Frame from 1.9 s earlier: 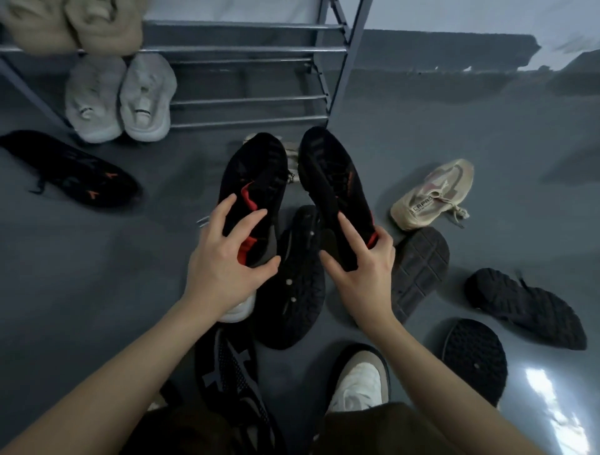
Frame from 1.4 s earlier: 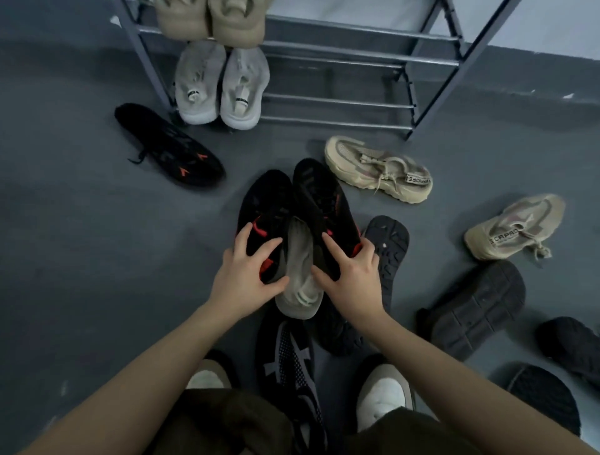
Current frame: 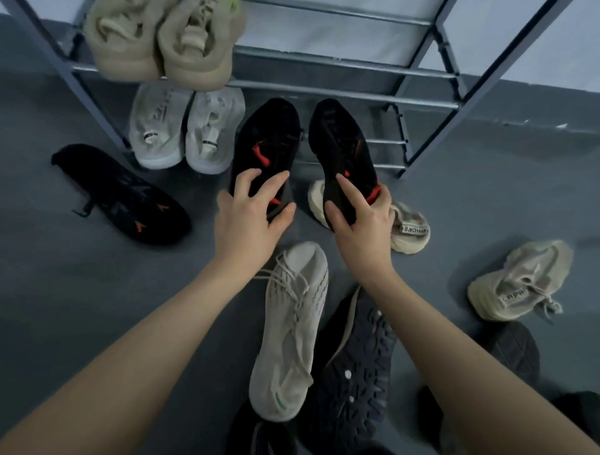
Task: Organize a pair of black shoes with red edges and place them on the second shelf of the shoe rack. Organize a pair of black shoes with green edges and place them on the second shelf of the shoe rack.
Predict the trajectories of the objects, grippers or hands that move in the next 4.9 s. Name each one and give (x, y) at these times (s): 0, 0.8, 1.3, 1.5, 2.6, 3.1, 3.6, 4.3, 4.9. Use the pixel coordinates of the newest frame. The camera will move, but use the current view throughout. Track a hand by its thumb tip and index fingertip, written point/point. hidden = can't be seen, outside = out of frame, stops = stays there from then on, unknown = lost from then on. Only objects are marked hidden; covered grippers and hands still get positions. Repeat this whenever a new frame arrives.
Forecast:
black shoe with red accents: (266, 158) (277, 132) (279, 129) (277, 125) (277, 129) stops
black shoe with red accents: (343, 159) (327, 132) (325, 132) (325, 130) (324, 140) stops
black shoe with green accents: (356, 371) (356, 371) (356, 371) (356, 371) (356, 371) (356, 371) (359, 362) (372, 342) (417, 328)
left hand: (291, 204)/(284, 171) (290, 178)/(291, 141) (290, 171)/(289, 147) (289, 166)/(279, 135) (290, 188)/(276, 153) (315, 331)/(295, 279) (314, 348)/(294, 292) (348, 341)/(346, 298) (417, 323)/(431, 289)
right hand: (330, 200)/(341, 170) (308, 177)/(324, 142) (308, 166)/(322, 135) (311, 170)/(324, 140) (325, 201)/(336, 176) (340, 319)/(354, 287) (343, 319)/(373, 279) (371, 356)/(374, 309) (410, 371)/(449, 329)

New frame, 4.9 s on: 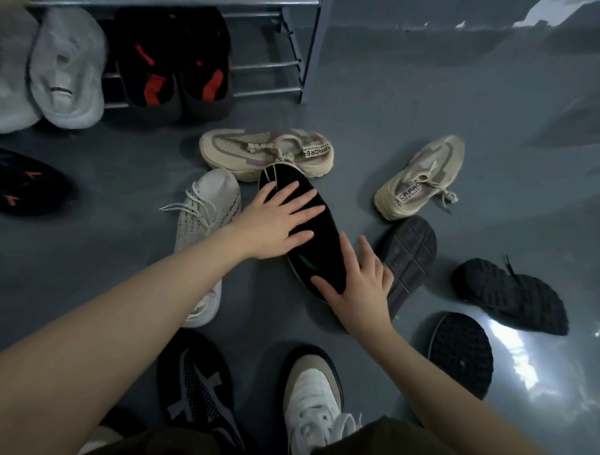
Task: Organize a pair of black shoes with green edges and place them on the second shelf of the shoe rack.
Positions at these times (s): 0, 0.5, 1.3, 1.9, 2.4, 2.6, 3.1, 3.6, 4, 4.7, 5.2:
black shoe with green accents: (307, 235) (312, 225) (155, 272) outside outside outside outside outside outside (17, 269) (66, 252)
left hand: (313, 232)/(326, 200) (292, 260)/(332, 197) (180, 311)/(155, 231) (12, 331)/outside outside outside outside outside outside outside (44, 342)/(21, 308)
right hand: (315, 275)/(345, 232) (319, 279)/(346, 229) (220, 297)/(206, 244) (17, 315)/outside outside outside outside outside outside (38, 311)/(16, 276) (91, 304)/(66, 289)

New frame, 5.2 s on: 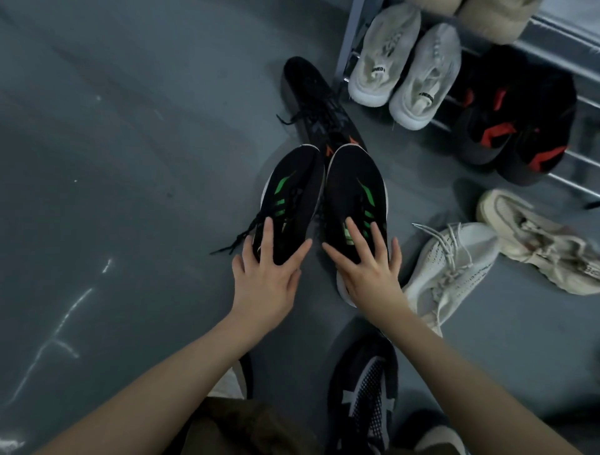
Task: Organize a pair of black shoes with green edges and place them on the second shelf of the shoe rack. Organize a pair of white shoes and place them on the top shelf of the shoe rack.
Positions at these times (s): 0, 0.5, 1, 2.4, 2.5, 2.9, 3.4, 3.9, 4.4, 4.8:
black shoe with green accents: (356, 218) (358, 217) (425, 210) outside outside outside outside outside outside outside
black shoe with green accents: (289, 206) (288, 211) (335, 183) outside outside outside outside outside (597, 46) (597, 46)
left hand: (298, 269)/(304, 236) (299, 273)/(294, 234) (345, 253)/(340, 216) outside (579, 86)/outside outside (568, 88)/(599, 51) (562, 94)/(597, 52) (519, 211)/(511, 172) (423, 318)/(424, 281)
right hand: (339, 265)/(328, 240) (337, 274)/(353, 235) (402, 268)/(422, 226) outside outside outside outside outside (586, 223)/(597, 196) (453, 328)/(475, 303)

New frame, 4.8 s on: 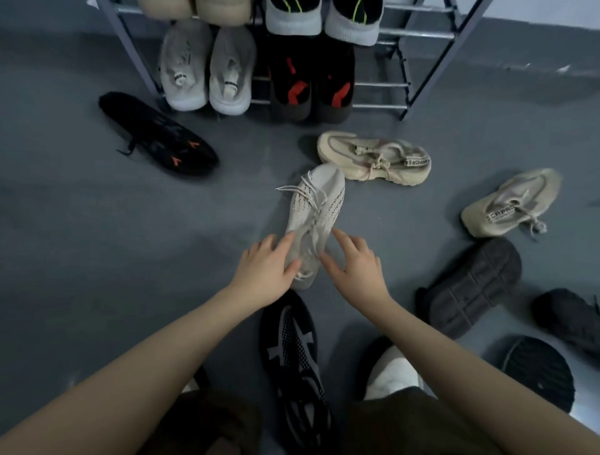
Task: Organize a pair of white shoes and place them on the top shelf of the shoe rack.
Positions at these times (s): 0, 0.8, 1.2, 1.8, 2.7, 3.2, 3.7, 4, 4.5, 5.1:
white knit sneaker with loose laces: (312, 223) (316, 224) (352, 210) (484, 251) (493, 297) (439, 239) (435, 265) (438, 274) (439, 266) (323, 225)
white knit sneaker with black sole: (539, 373) (539, 373) (539, 373) (539, 373) (544, 405) (522, 292) (525, 273) (524, 280) (527, 280) (390, 229)
left hand: (298, 257)/(291, 228) (300, 225)/(300, 192) (341, 213)/(331, 177) (484, 246)/(494, 215) (505, 286)/(507, 265) (441, 230)/(443, 209) (436, 256)/(436, 236) (477, 267)/(436, 240) (465, 305)/(475, 270) (343, 261)/(345, 239)
right hand: (321, 252)/(334, 226) (333, 230)/(328, 213) (382, 223)/(378, 196) (517, 276)/(531, 251) (515, 353)/(562, 339) (509, 261)/(526, 226) (506, 297)/(537, 270) (497, 317)/(536, 290) (508, 313)/(538, 285) (396, 257)/(411, 222)

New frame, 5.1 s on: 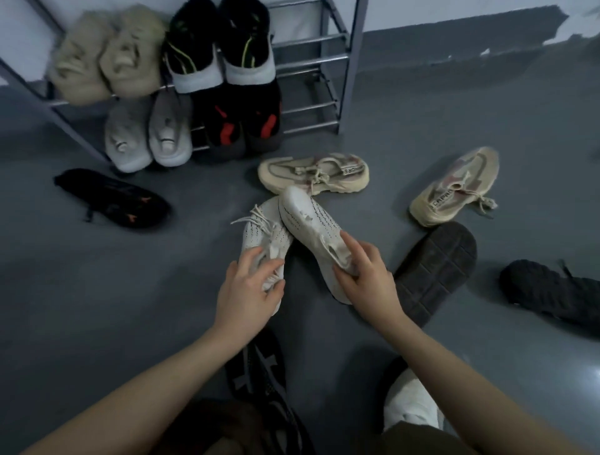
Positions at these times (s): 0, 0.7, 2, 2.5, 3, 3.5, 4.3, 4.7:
white knit sneaker with loose laces: (266, 249) (257, 255) (215, 67) outside outside outside outside outside
white knit sneaker with black sole: (319, 240) (303, 246) (311, 37) outside outside outside outside outside
left hand: (282, 280)/(282, 259) (283, 308)/(274, 273) (271, 141)/(258, 98) outside outside outside outside outside
right hand: (333, 265)/(341, 230) (320, 288)/(309, 267) (314, 151)/(327, 88) outside outside outside outside outside

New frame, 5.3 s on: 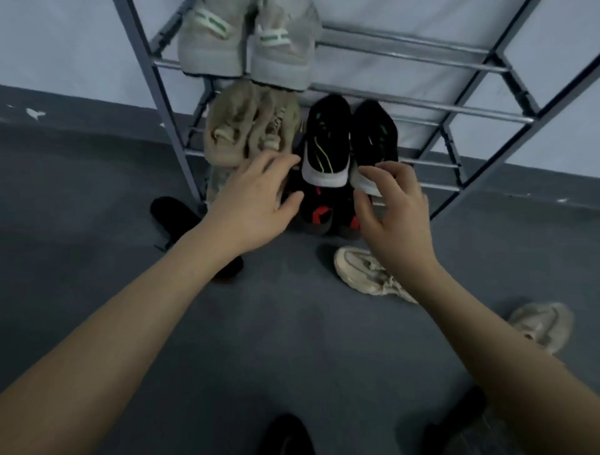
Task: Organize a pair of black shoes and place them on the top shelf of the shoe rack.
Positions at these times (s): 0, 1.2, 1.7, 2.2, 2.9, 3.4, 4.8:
black shoe with gray mesh pattern: (286, 436) outside (381, 383) (388, 382) (418, 383) stops
black shoe with orange marks: (459, 427) (459, 427) (459, 427) (459, 427) (494, 433) (463, 379) (313, 327)
left hand: (301, 190)/(296, 154) (310, 402)/(312, 389) (386, 365)/(370, 320) (406, 437)/(381, 356) (447, 426)/(434, 385) (477, 409)/(474, 366) (321, 397)/(309, 345)
right hand: (360, 189)/(360, 169) (325, 424)/(324, 399) (409, 338)/(405, 319) (441, 415)/(441, 394) (465, 454)/(490, 428) (495, 433)/(486, 386) (329, 379)/(329, 340)

